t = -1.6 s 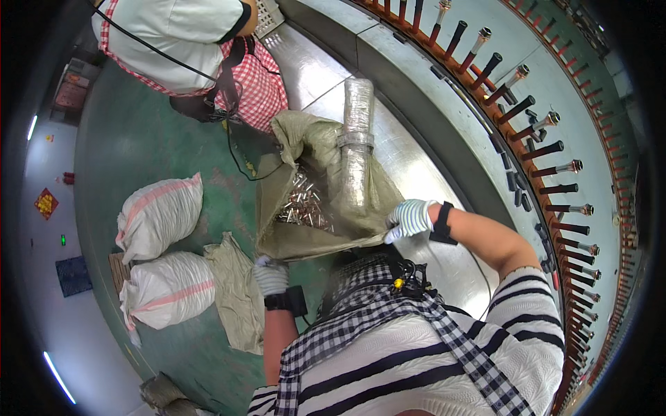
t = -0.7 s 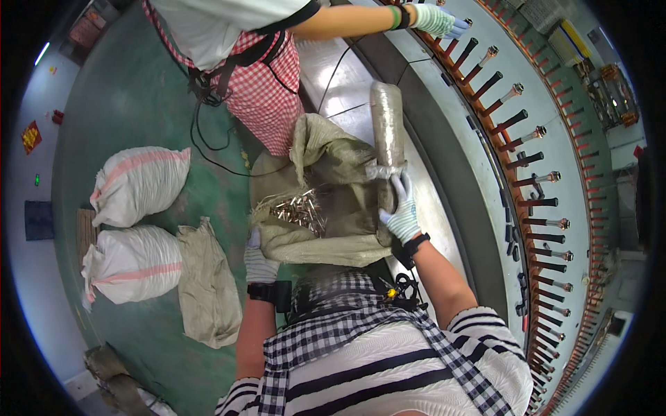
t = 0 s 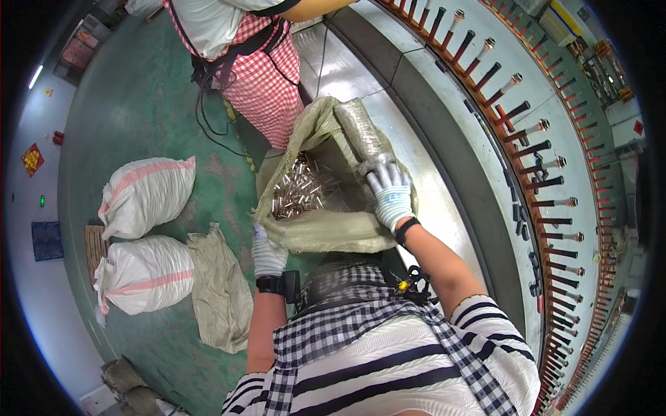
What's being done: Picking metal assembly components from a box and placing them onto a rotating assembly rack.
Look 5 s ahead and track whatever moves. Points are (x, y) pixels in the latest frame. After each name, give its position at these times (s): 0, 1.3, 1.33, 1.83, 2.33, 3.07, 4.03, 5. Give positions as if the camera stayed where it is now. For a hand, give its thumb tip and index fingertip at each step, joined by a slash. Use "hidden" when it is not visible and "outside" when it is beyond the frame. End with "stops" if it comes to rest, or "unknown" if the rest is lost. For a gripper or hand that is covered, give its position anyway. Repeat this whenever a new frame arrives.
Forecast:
green woven sack: (325, 187) (348, 217) (349, 218) (362, 211) (343, 200) (329, 201) stops
plastic-wrapped roll: (373, 156) (374, 174) stops
bunch of shiny metal tubes: hidden (568, 230) (562, 234) (567, 174) (577, 195) (379, 168) hidden hidden
bunch of shiny metal tubes: hidden hidden hidden hidden hidden hidden (565, 143) (572, 196)
left hand: (255, 223)/(264, 215) (357, 149)/(359, 119) (357, 148)/(359, 119) (374, 151)/(370, 123) (287, 210)/(274, 197) (276, 242)/(277, 234) (299, 275)/(296, 264) (292, 280)/(284, 255)
right hand: (378, 202)/(370, 177) (573, 203)/(584, 204) (571, 209)/(579, 212) (565, 166)/(571, 162) (575, 188)/(585, 188) (388, 186)/(386, 160) (559, 139)/(580, 140) (565, 187)/(575, 186)

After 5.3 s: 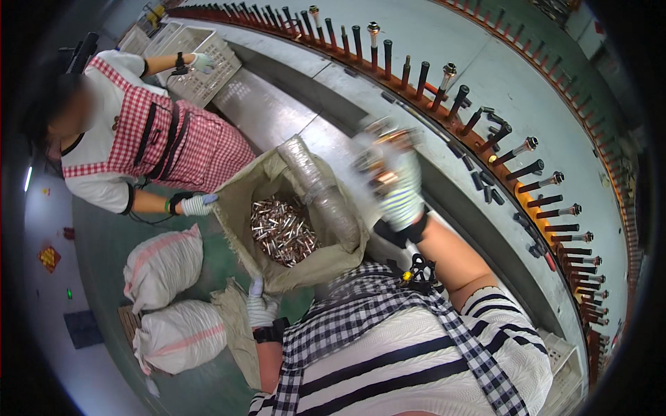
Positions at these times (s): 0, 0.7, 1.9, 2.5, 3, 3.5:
green woven sack: (291, 220) (300, 215) (307, 232) (297, 228) (276, 233) (292, 228)
bunch of shiny metal tubes: hidden hidden (547, 162) (568, 180) hidden hidden
left hand: (267, 282)/(260, 272) (272, 277)/(275, 269) (280, 282)/(298, 295) (268, 276)/(273, 270) (264, 277)/(274, 274) (265, 265)/(276, 264)
right hand: (364, 171)/(358, 149) (477, 144)/(501, 135) (545, 161)/(557, 154) (553, 172)/(564, 164) (311, 253)/(300, 235) (489, 201)/(516, 195)

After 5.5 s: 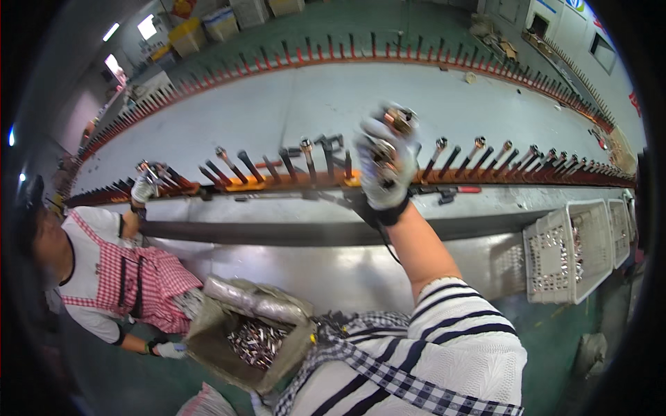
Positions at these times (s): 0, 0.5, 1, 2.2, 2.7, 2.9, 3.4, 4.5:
bunch of shiny metal tubes: (387, 137) (396, 141) (243, 320) hidden hidden hidden hidden hidden
bunch of shiny metal tubes: hidden hidden hidden (395, 161) (411, 155) (396, 138) (432, 145) hidden
left hand: (250, 391)/(264, 385) (255, 387)/(252, 378) (256, 393)/(254, 387) (261, 395)/(270, 391) (256, 391)/(264, 386) (255, 388)/(264, 384) (253, 392)/(255, 387) (255, 395)/(258, 389)
right hand: (379, 132)/(388, 108) (383, 145)/(381, 134) (261, 326)/(239, 308) (382, 159)/(398, 150) (398, 151)/(411, 144) (385, 138)/(391, 125) (417, 147)/(425, 136) (312, 244)/(309, 218)

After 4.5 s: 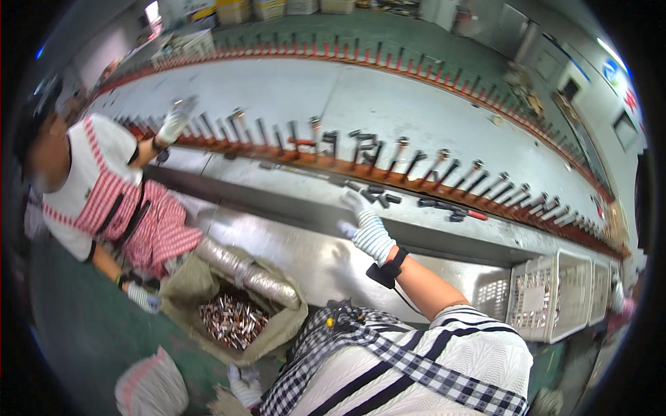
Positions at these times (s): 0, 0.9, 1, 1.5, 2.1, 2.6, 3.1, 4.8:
bunch of shiny metal tubes: hidden (435, 152) (449, 148) (464, 162) (468, 154) (215, 299) hidden hidden
right hand: (341, 224)/(344, 199) (426, 147)/(437, 138) (433, 138)/(448, 126) (465, 156)/(466, 147) (447, 152)/(458, 146) (265, 311)/(242, 293) (335, 239)/(329, 228) (462, 153)/(466, 145)

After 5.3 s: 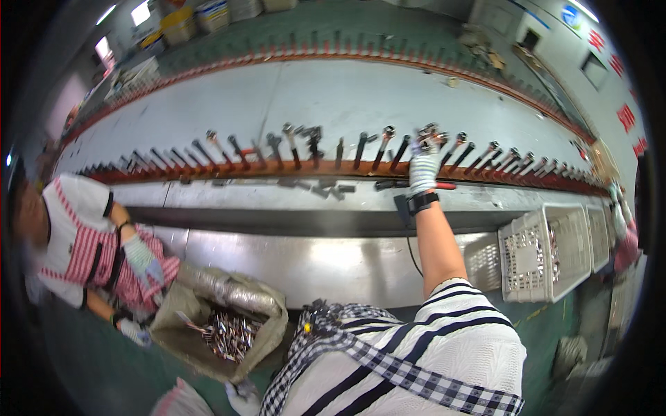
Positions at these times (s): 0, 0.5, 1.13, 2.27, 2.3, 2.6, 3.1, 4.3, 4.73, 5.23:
bunch of shiny metal tubes: (430, 137) (215, 292) hidden hidden hidden hidden hidden hidden hidden hidden
bunch of shiny metal tubes: hidden hidden hidden (399, 130) (404, 138) (415, 131) (435, 141) hidden hidden hidden
left hand: (223, 380)/(229, 375) (232, 381)/(232, 377) (246, 389)/(249, 385) (229, 382)/(235, 381) (229, 382)/(236, 381) (229, 381)/(235, 379) (227, 383)/(233, 381) (232, 372)/(232, 369) (227, 376)/(237, 373) (227, 380)/(235, 378)
right hand: (430, 138)/(437, 129) (254, 303)/(230, 289) (326, 251)/(320, 231) (384, 122)/(396, 110) (396, 128)/(410, 116) (397, 132)/(411, 121) (419, 138)/(428, 132) (297, 285)/(292, 269) (317, 186)/(331, 166) (336, 125)/(347, 113)

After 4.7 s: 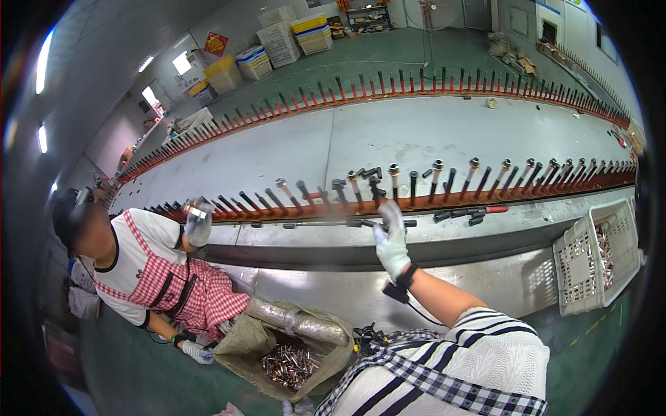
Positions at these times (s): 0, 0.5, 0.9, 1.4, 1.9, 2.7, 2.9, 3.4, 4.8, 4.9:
bunch of shiny metal tubes: hidden (406, 162) (395, 144) hidden hidden hidden hidden hidden hidden hidden
bunch of shiny metal tubes: hidden hidden hidden hidden (372, 164) (437, 193) (418, 168) (455, 171) hidden hidden
right hand: (377, 225)/(387, 206) (387, 169)/(396, 156) (384, 146)/(391, 129) (321, 325)/(313, 309) (364, 170)/(366, 161) (443, 176)/(447, 168) (418, 166)/(422, 153) (437, 174)/(442, 168) (379, 260)/(381, 236) (389, 221)/(399, 199)

